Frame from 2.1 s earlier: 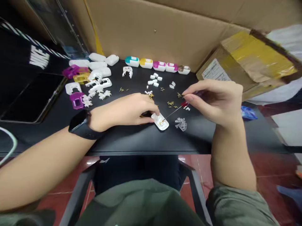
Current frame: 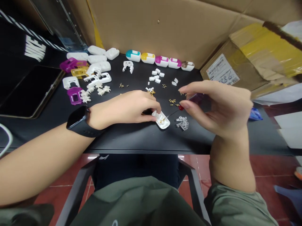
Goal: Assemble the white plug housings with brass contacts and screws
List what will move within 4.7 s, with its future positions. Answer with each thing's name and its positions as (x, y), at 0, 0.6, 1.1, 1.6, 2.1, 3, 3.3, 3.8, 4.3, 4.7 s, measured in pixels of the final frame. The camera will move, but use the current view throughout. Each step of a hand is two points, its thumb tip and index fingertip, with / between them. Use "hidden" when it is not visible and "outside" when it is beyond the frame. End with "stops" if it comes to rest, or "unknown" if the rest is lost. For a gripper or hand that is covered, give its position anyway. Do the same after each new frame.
purple and red screwdriver: (181, 107) (180, 101) (180, 103) (179, 103) (183, 99) (195, 83) (213, 76) (210, 76) (206, 80) (208, 84)
left hand: (157, 117)/(158, 116) (156, 118)/(158, 115) (156, 117)/(158, 116) (156, 118)/(158, 116) (155, 118)/(157, 115) (157, 120)/(158, 114) (157, 118)/(162, 109) (146, 110)/(162, 113) (156, 121)/(162, 116) (153, 99)/(152, 96)
right hand: (179, 105)/(178, 96) (177, 106)/(177, 85) (176, 102)/(178, 86) (174, 99)/(174, 88) (176, 96)/(174, 89) (198, 65)/(197, 69) (228, 53)/(219, 60) (218, 59)/(216, 63) (212, 61)/(210, 66) (213, 63)/(205, 70)

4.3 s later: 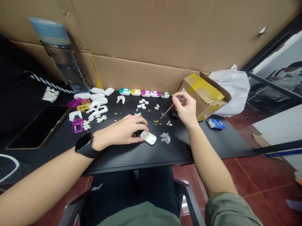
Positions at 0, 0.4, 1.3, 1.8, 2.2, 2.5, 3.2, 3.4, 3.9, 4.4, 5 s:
purple and red screwdriver: (173, 105) (174, 108) (165, 121) (164, 113) (163, 114) (162, 115) (171, 115) (161, 113) (153, 117) stops
small silvery terminal block: hidden hidden hidden (150, 118) (147, 118) (147, 119) (133, 103) (134, 104) (135, 104) (136, 110) (136, 111)
left hand: (144, 139)/(148, 134) (139, 121)/(140, 119) (139, 120)/(140, 121) (148, 128)/(148, 119) (148, 125)/(148, 116) (146, 122)/(148, 117) (133, 104)/(134, 102) (135, 106)/(136, 103) (135, 106)/(138, 104) (136, 111)/(138, 109) (137, 113)/(139, 110)
right hand: (172, 96)/(173, 97) (171, 97)/(171, 99) (164, 129)/(167, 126) (150, 118)/(164, 117) (148, 118)/(162, 119) (147, 118)/(161, 120) (169, 98)/(167, 108) (156, 109)/(156, 111) (148, 117)/(146, 117) stops

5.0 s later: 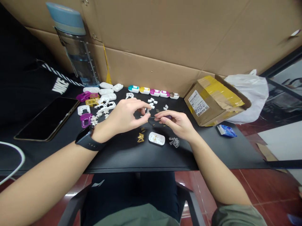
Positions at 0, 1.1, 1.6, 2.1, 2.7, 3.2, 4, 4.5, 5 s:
purple and red screwdriver: (163, 119) (170, 117) (169, 117) (168, 120) (171, 120) (188, 106) (191, 110) (191, 116) (191, 116)
left hand: (148, 113)/(151, 111) (149, 114)/(150, 111) (149, 117)/(151, 114) (147, 126)/(149, 124) (147, 123)/(150, 122) (147, 122)/(150, 122) (147, 122)/(150, 122) (147, 110)/(149, 106) (151, 109)/(152, 107)
right hand: (159, 119)/(156, 118) (164, 115)/(161, 117) (163, 114)/(160, 116) (163, 116)/(160, 119) (162, 117)/(160, 120) (181, 103)/(178, 104) (183, 109)/(188, 119) (159, 120)/(150, 120) (160, 121)/(148, 121)

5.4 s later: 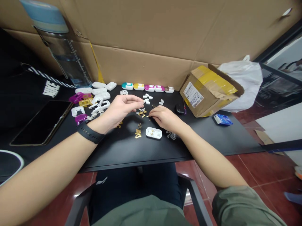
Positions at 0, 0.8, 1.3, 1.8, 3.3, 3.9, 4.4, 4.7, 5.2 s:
left hand: (145, 105)/(144, 103) (148, 116)/(147, 110) (149, 113)/(150, 110) (148, 114)/(149, 111) (147, 115)/(146, 110) (149, 117)/(147, 111) (150, 115)/(152, 109) (153, 116)/(153, 108) (151, 113)/(151, 107)
right hand: (154, 116)/(147, 118) (153, 114)/(148, 114) (150, 117)/(147, 114) (151, 118)/(146, 114) (152, 118)/(147, 113) (153, 119)/(149, 116) (151, 121)/(146, 113) (153, 119)/(149, 112) (154, 116)/(150, 110)

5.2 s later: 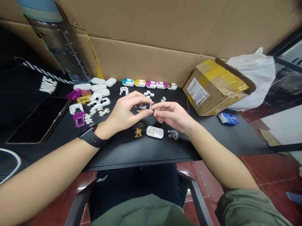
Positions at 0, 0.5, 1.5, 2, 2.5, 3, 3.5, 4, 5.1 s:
small silvery terminal block: (151, 107) (151, 108) (152, 111) (153, 113) (152, 112) (153, 113) (153, 115) (151, 112) (148, 106)
brass contact strip: (155, 114) (157, 111) (155, 111) (154, 113) (154, 112) (154, 114) (154, 115) (152, 112) (149, 108)
left hand: (152, 111)/(153, 105) (152, 112)/(152, 105) (154, 116)/(154, 108) (155, 117)/(155, 110) (155, 116)/(153, 110) (158, 119)/(153, 112) (156, 119)/(153, 113) (156, 116)/(152, 111) (150, 111)/(149, 106)
right hand: (155, 115)/(151, 109) (158, 110)/(158, 107) (155, 114)/(157, 109) (154, 115)/(157, 109) (154, 114)/(162, 110) (154, 116)/(162, 111) (152, 116)/(159, 112) (151, 114)/(157, 111) (153, 116)/(148, 108)

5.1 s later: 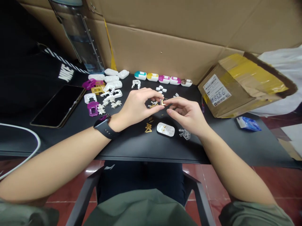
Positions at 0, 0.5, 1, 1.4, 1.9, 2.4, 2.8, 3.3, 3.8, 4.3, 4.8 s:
small silvery terminal block: (161, 102) (160, 104) (159, 99) (158, 97) (156, 95) (156, 96) (157, 97) (158, 98) (162, 102) (165, 104) (166, 107)
brass contact strip: (163, 104) (162, 106) (161, 101) (160, 98) (158, 97) (159, 99) (159, 99) (160, 101) (164, 104) (167, 106) (168, 109)
small brass pin: hidden hidden hidden hidden hidden hidden (149, 125) (158, 114) (168, 101) (172, 102) (169, 104)
left hand: (163, 106)/(163, 101) (159, 107)/(162, 103) (159, 104)/(161, 98) (159, 102)/(160, 95) (156, 99)/(159, 93) (157, 100)/(159, 95) (158, 101)/(160, 95) (159, 102)/(161, 96) (162, 106)/(167, 101) (165, 109)/(168, 103) (166, 111)/(169, 106)
right hand: (167, 112)/(162, 104) (166, 113)/(160, 106) (167, 113)/(161, 101) (167, 113)/(161, 99) (157, 129)/(151, 128) (153, 131)/(149, 132) (151, 131)/(151, 134) (160, 124)/(159, 127) (171, 102)/(168, 102) (172, 103)/(174, 101) (170, 105)/(177, 106)

